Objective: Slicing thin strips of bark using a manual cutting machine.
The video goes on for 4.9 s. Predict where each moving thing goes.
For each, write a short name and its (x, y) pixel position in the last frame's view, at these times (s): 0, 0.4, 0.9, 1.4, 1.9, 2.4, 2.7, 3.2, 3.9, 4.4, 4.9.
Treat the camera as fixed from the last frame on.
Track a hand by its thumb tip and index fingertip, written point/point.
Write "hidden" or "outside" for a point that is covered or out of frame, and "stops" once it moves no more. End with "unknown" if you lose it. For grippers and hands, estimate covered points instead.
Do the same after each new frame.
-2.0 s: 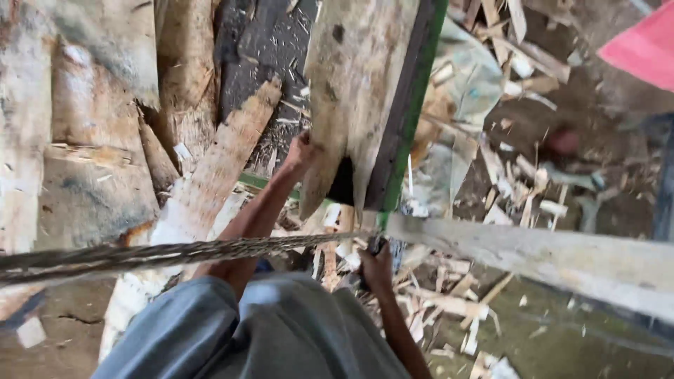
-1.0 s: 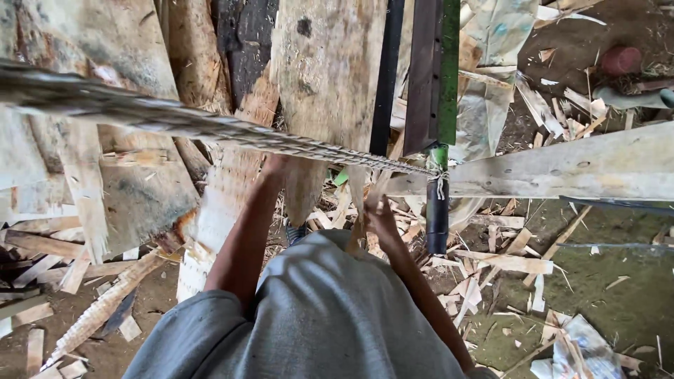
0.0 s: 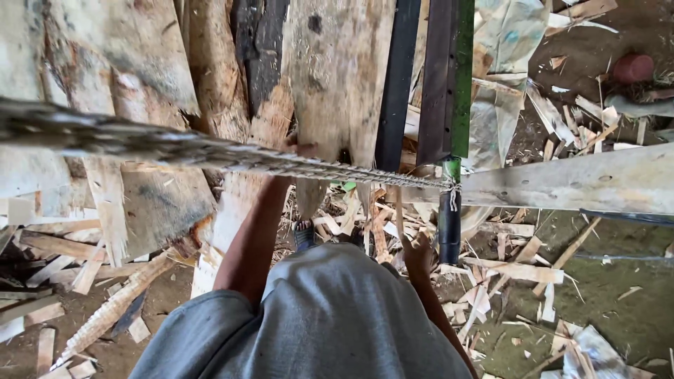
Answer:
green cutter blade lever with black handle: (449, 105) (449, 105) (449, 105) (449, 105) (449, 105) (441, 82) (444, 81) (435, 89) (428, 93) (429, 101) (421, 117)
wide mottled bark sheet: (337, 79) (339, 64) (339, 77) (336, 80) (352, 68) (364, 70) (366, 64) (366, 70) (368, 79) (371, 82) (368, 87)
left hand: (294, 143)/(306, 138) (294, 138)/(308, 133) (316, 167)/(308, 164) (297, 182)/(287, 177) (304, 160)/(296, 150) (314, 159)/(310, 145) (324, 156)/(321, 141) (329, 143)/(318, 125) (331, 154)/(332, 139) (334, 152)/(332, 137) (333, 156)/(327, 143)
right hand: (399, 237)/(420, 230) (338, 205)/(353, 176) (308, 218)/(312, 191) (364, 209)/(365, 209) (372, 207)/(376, 199) (454, 199)/(434, 199) (436, 212)/(444, 202) (430, 215)/(438, 203) (425, 215)/(434, 206) (424, 218)/(434, 206) (402, 224)/(410, 214)

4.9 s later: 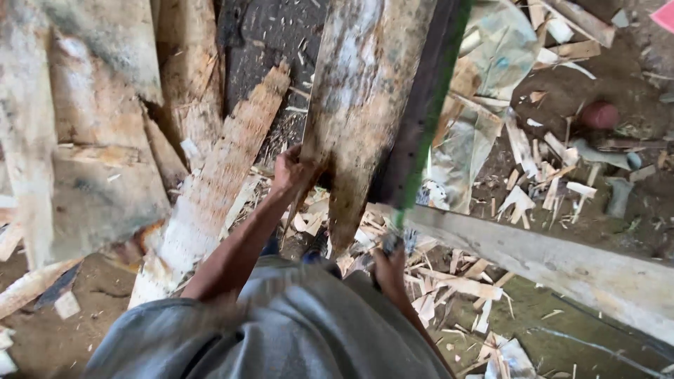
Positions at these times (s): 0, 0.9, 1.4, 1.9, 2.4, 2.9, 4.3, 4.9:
green cutter blade lever with black handle: (418, 137) (475, 114) (476, 143) (480, 150) (482, 149) (476, 144) (446, 140) (473, 142)
wide mottled bark sheet: (363, 84) (367, 44) (350, 61) (321, 50) (262, 46) (286, 42) (236, 69) (245, 60)
left hand: (311, 159)/(307, 142) (305, 122)/(306, 120) (305, 110)/(302, 108) (291, 88)/(282, 87) (271, 127)/(270, 121) (281, 70)/(280, 63) (304, 116)/(308, 116) (307, 122)/(310, 124)
right hand: (377, 246)/(388, 235) (417, 251)/(424, 248) (422, 247)/(429, 243) (424, 248)/(431, 247) (429, 249)/(434, 245) (428, 250)/(432, 248) (408, 244)/(425, 232) (432, 256)/(464, 240)

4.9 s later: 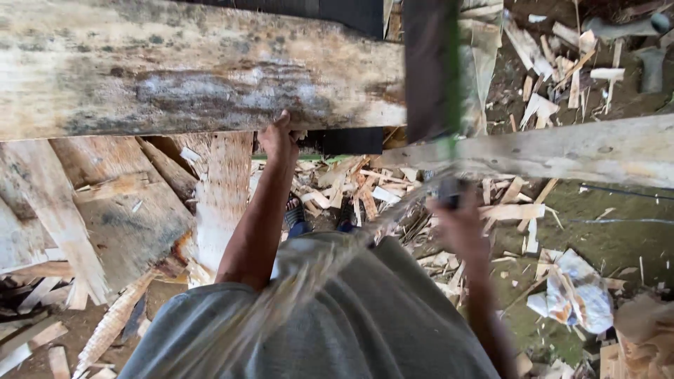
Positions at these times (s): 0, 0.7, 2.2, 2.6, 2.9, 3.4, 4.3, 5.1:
green cutter blade lever with black handle: (433, 84) (425, 38) (389, 127) stops
wide mottled bark sheet: (211, 74) (151, 92) (10, 216) outside (181, 33) (287, 54) (300, 72) (320, 77)
left hand: (285, 114)/(288, 115) (252, 121)/(258, 120) outside outside (186, 187)/(197, 167) (257, 183)/(255, 171) (261, 193)/(269, 183) (285, 195)/(274, 171)
right hand: (429, 203)/(457, 180) (427, 205)/(440, 198) (218, 98)/(210, 35) (31, 40)/(85, 44) outside (332, 184)/(350, 159) (371, 200)/(371, 193) (400, 195)/(401, 185)

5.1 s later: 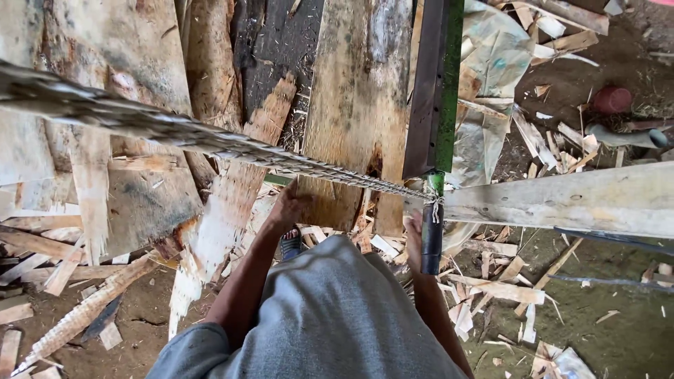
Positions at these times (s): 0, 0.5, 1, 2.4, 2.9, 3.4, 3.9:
green cutter blade lever with black handle: (434, 111) (424, 114) (411, 109) (389, 104) (372, 77) (388, 67) (409, 73)
wide mottled bark sheet: (358, 105) (363, 99) (361, 90) (363, 104) (372, 96) (365, 92) (365, 89)
left hand: (303, 200)/(299, 178) (314, 170)/(314, 159) (316, 150)/(313, 138) (326, 150)/(322, 134) (323, 155)/(318, 146) (325, 154)/(325, 139) (326, 156)/(325, 140)
right hand: (408, 219)/(411, 212) (412, 220)/(419, 211) (406, 224)/(420, 205) (406, 219)/(417, 205) (440, 224)/(446, 209) (421, 219)/(429, 203) (413, 221)/(430, 203)

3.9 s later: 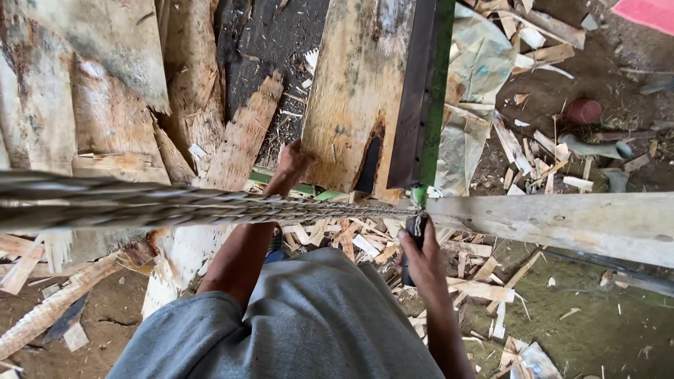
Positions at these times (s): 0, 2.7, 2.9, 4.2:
green cutter blade lever with black handle: (420, 121) outside outside (436, 127)
wide mottled bark sheet: (356, 89) outside hidden hidden
left hand: (314, 158)/(313, 141) outside (200, 163)/(180, 149) (437, 248)/(435, 244)

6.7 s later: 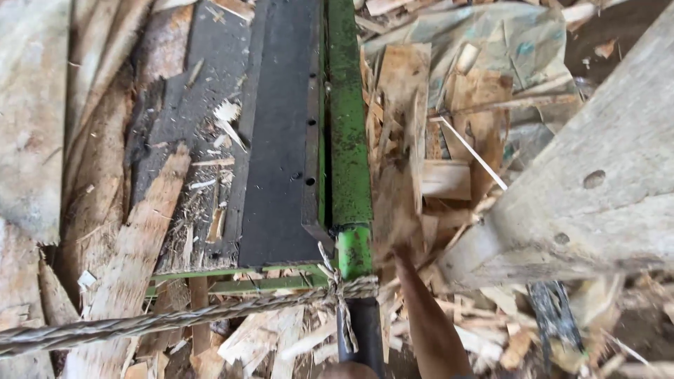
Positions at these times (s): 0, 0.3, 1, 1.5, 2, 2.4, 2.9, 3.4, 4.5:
green cutter blade lever with black handle: hidden (356, 178) (343, 100) (359, 128) stops
forked bark offcut: (400, 147) (401, 117) (336, 217) (150, 120) outside (348, 34) (314, 0) outside outside
right hand: (393, 226)/(386, 232) (383, 245)/(389, 247) (483, 266)/(462, 262) (452, 315)/(460, 318) (426, 345)/(417, 338) (452, 317)/(461, 327) (438, 210)/(442, 210) (448, 24)/outside (210, 259)/(185, 249)

